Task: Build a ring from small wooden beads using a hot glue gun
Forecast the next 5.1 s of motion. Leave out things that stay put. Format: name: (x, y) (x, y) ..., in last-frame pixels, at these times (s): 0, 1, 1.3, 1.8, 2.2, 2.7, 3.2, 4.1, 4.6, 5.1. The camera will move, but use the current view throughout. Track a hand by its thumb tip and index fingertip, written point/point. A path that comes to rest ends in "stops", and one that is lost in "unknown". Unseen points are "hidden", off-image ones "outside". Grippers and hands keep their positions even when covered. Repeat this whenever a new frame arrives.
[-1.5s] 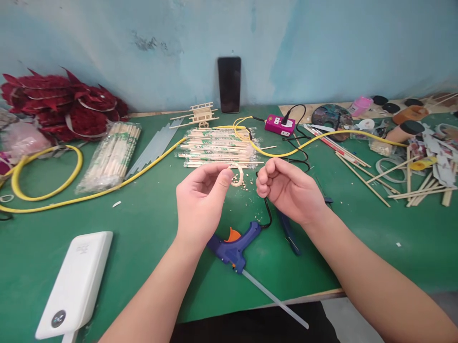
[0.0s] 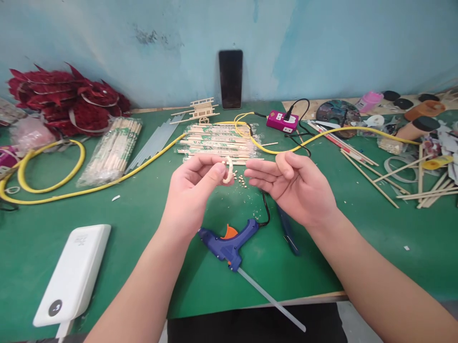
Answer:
wooden bead ring: (228, 171) (244, 195) (242, 194) (238, 185) (235, 181) (236, 182) (242, 189) (232, 181) (231, 180) (245, 175)
left hand: (229, 163)/(226, 165) (242, 182)/(240, 184) (244, 179)/(244, 182) (240, 172)/(237, 174) (236, 169)/(234, 170) (240, 171)/(235, 172) (243, 177)/(241, 179) (231, 169)/(231, 171) (229, 167)/(229, 169) (245, 169)/(239, 170)
right hand: (282, 149)/(293, 181) (269, 173)/(275, 159) (271, 169)/(267, 169) (290, 149)/(288, 189) (271, 165)/(284, 185) (269, 169)/(263, 189) (263, 182)/(261, 185) (269, 174)/(265, 180) (337, 139)/(266, 133) (305, 146)/(260, 150)

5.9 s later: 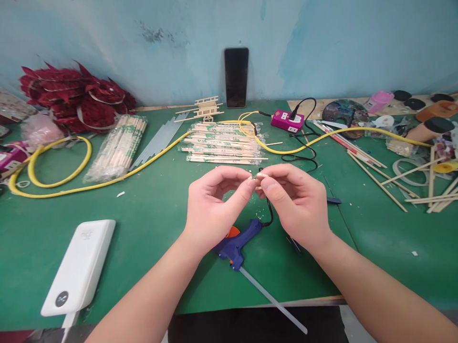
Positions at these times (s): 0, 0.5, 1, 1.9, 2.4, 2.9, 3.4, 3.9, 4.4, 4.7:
wooden bead ring: (256, 182) (257, 187) (256, 188) (259, 188) (258, 184) (260, 184) (205, 146) (165, 129) (212, 162) (241, 183)
blue hot glue gun: (233, 247) (233, 247) (233, 247) (233, 247) (233, 247) (233, 247) (233, 247) (228, 248) (297, 154) (293, 160)
left hand: (262, 181)/(252, 180) (257, 180)/(257, 189) (261, 178)/(258, 192) (258, 182)/(260, 192) (252, 177)/(255, 187) (257, 179)/(256, 187) (201, 144)/(206, 146) (167, 130)/(163, 134) (210, 154)/(202, 155) (230, 174)/(229, 173)
right hand: (260, 179)/(257, 181) (261, 177)/(258, 185) (261, 177)/(258, 186) (263, 178)/(260, 184) (261, 178)/(259, 184) (263, 176)/(260, 183) (248, 225)/(226, 215) (251, 240)/(232, 240) (295, 173)/(279, 163) (298, 180)/(278, 177)

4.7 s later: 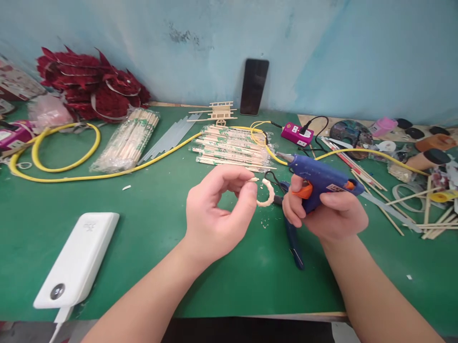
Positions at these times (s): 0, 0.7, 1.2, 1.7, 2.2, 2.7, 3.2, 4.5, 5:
wooden bead ring: (263, 192) (271, 204) (274, 203) (276, 202) (276, 202) (277, 202) (277, 201) (276, 199) (274, 196)
blue hot glue gun: (320, 178) (319, 195) stops
left hand: (253, 182)/(252, 181) (261, 194)/(269, 184) (260, 193)/(268, 184) (261, 195)/(268, 187) (261, 195)/(268, 186) (263, 194)/(269, 187) (262, 194)/(269, 187) (260, 193)/(271, 186) (255, 190)/(272, 186)
right hand: (317, 196)/(296, 190) (327, 217)/(295, 213) (327, 217)/(294, 211) (327, 214)/(298, 212) (328, 214)/(299, 212) (329, 215)/(299, 214) (327, 214)/(301, 214) (326, 214)/(302, 213) (321, 214)/(300, 212)

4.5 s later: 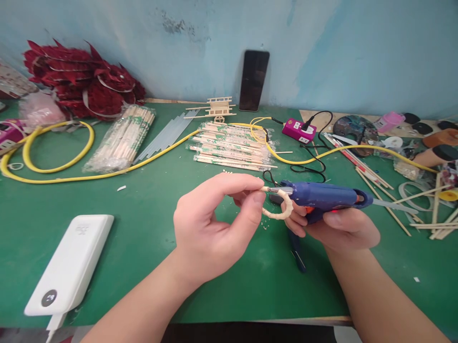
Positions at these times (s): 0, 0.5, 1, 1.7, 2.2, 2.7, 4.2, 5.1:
wooden bead ring: (277, 203) (274, 200) (212, 168) (159, 138) (185, 143) (187, 143) (268, 202) (271, 210)
blue hot glue gun: (322, 197) (321, 197) (279, 199) (221, 254) (228, 260) stops
small wooden bead: hidden hidden hidden hidden hidden hidden (268, 191) (274, 202)
left hand: (259, 196)/(271, 189) (254, 193)/(272, 190) (205, 158)/(205, 156) (165, 133)/(155, 139) (177, 139)/(175, 143) (181, 141)/(178, 142) (258, 196)/(265, 199) (265, 201)/(272, 206)
right hand: (332, 219)/(305, 217) (326, 218)/(303, 216) (270, 216)/(262, 202) (240, 255)/(215, 237) (229, 179)/(224, 183) (226, 180)/(229, 184) (271, 185)/(269, 195) (272, 210)/(275, 211)

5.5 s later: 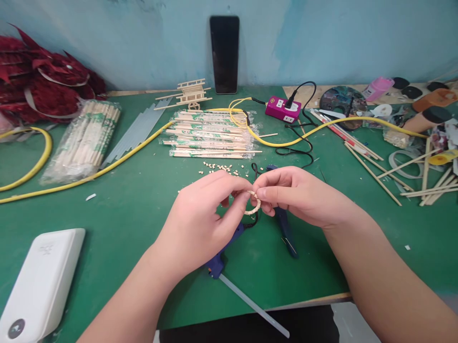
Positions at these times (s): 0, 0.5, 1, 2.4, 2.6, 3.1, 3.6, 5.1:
right hand: (251, 203)/(254, 204) (251, 199)/(255, 202) (251, 197)/(258, 203) (264, 201)/(258, 201) (259, 200)/(258, 202) (257, 198)/(258, 202) (260, 199)/(257, 201) (261, 171)/(271, 185)

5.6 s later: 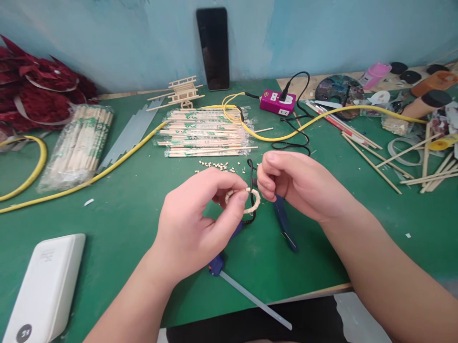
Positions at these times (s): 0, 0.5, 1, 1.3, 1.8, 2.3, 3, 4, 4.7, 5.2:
left hand: (235, 194)/(243, 198) (235, 193)/(241, 197) (238, 194)/(242, 196) (239, 194)/(243, 196) (240, 195)/(244, 196) (238, 198)/(244, 198) (243, 197)/(242, 199) (241, 193)/(243, 198) (242, 186)/(242, 188) (230, 169)/(229, 179)
right hand: (259, 152)/(280, 178) (249, 194)/(267, 181) (250, 193)/(272, 182) (252, 200)/(274, 185) (250, 206)/(272, 186) (248, 207)/(271, 189) (246, 213)/(268, 189) (250, 198)/(270, 189) (248, 195)/(268, 186) (253, 182)/(271, 176)

